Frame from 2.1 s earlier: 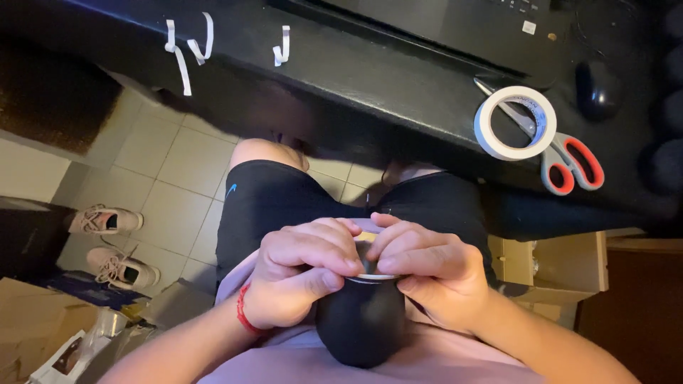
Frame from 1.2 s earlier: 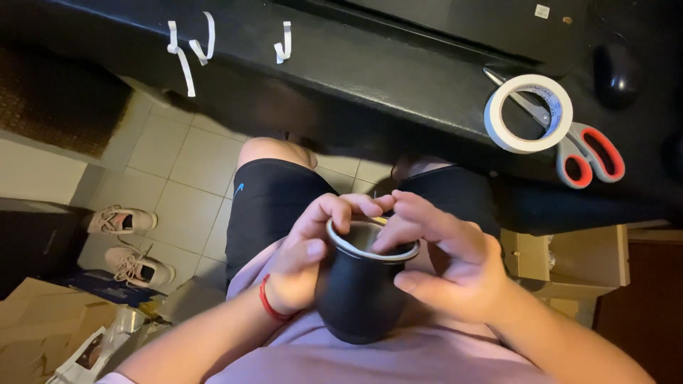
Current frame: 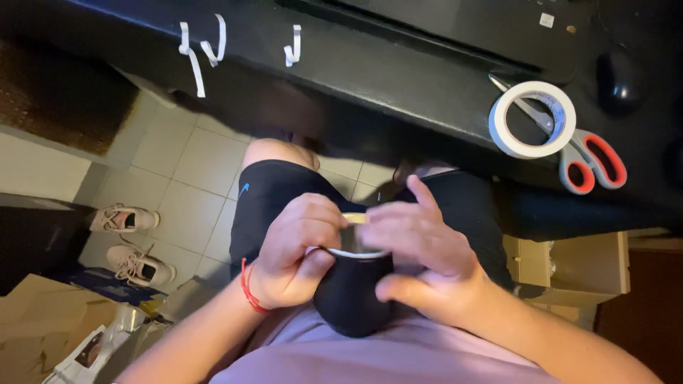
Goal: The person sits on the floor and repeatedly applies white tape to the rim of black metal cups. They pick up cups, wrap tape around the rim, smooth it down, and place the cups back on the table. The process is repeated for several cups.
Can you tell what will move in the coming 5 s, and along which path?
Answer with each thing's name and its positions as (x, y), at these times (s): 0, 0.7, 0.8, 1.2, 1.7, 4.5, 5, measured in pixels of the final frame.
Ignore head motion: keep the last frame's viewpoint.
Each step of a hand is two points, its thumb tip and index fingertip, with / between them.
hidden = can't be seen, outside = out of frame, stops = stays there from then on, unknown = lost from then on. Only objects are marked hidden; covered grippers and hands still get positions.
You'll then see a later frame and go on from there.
black metal cup with taped rim: (355, 277) (392, 182) (409, 149) outside outside hidden hidden
black metal cup with steel interior: hidden outside outside outside outside hidden (533, 75)
left hand: (324, 254)/(338, 247) (287, 149)/(315, 91) (268, 74)/(256, 24) outside (115, 74)/outside outside (376, 101)/(370, 112)
right hand: (379, 291)/(366, 240) (387, 227)/(408, 146) (390, 194)/(416, 120) (333, 16)/outside outside unknown

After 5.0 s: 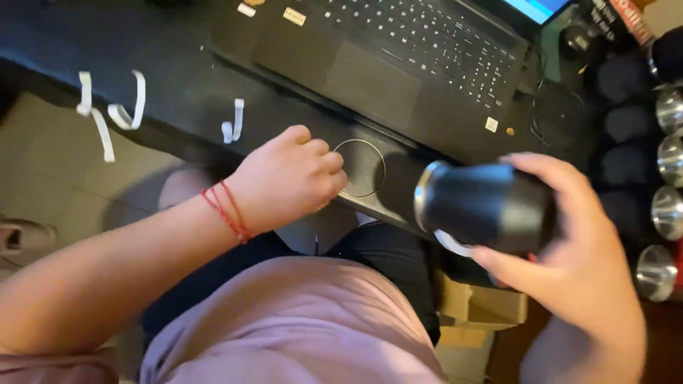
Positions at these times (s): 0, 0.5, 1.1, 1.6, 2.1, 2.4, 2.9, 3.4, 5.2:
black metal cup with steel interior: (486, 208) (369, 162) (360, 160) (361, 159) (369, 154) (369, 154) (367, 153) (366, 155) hidden
left hand: (329, 181)/(321, 193) (263, 230)/(257, 243) (270, 239)/(256, 251) (278, 248)/(279, 243) (299, 222)/(299, 217) (323, 198)/(329, 145) (319, 195)/(339, 115) (319, 194)/(341, 121) outside
right hand: (476, 254)/(512, 162) (363, 200)/(363, 122) (352, 198)/(349, 121) (360, 200)/(348, 118) (405, 155)/(420, 55) (397, 198)/(412, 102) (378, 193)/(377, 118) (379, 194)/(377, 118) unknown

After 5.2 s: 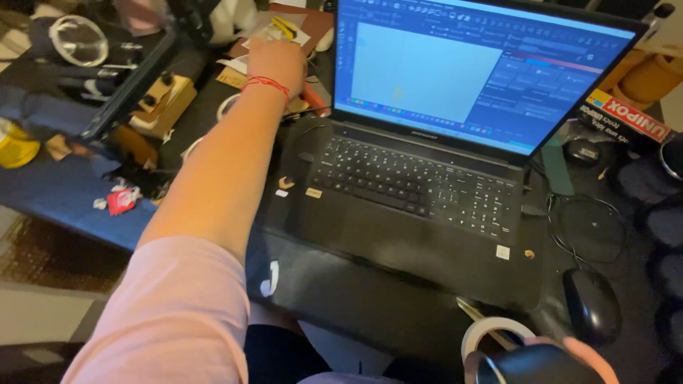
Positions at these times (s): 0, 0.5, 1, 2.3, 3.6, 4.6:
black metal cup with steel interior: hidden (508, 380) (365, 383) (191, 221) stops
black metal cup with steel interior: hidden hidden (238, 131) (238, 131) (257, 128) (250, 129)
left hand: (298, 67)/(295, 71) (292, 71)/(286, 72) outside/(364, 358) (156, 252)/(103, 197) (270, 132)/(258, 90) (237, 179)/(221, 110)

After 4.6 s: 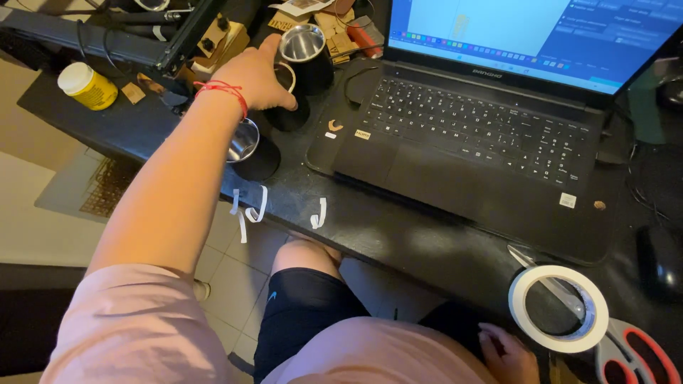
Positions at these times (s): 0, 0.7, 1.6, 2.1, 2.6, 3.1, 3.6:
black metal cup with taped rim: (286, 100) (278, 117) (278, 117) (278, 117) (278, 117) (278, 117) hidden
left hand: (294, 107)/(280, 37) (218, 121)/(213, 102) (301, 326)/(305, 315) (270, 357)/(281, 330) (267, 357)/(273, 324) (324, 335)/(324, 301) (370, 305)/(381, 285)
right hand: (483, 337)/(481, 324) (487, 334)/(484, 323) (495, 325)/(491, 315) unknown

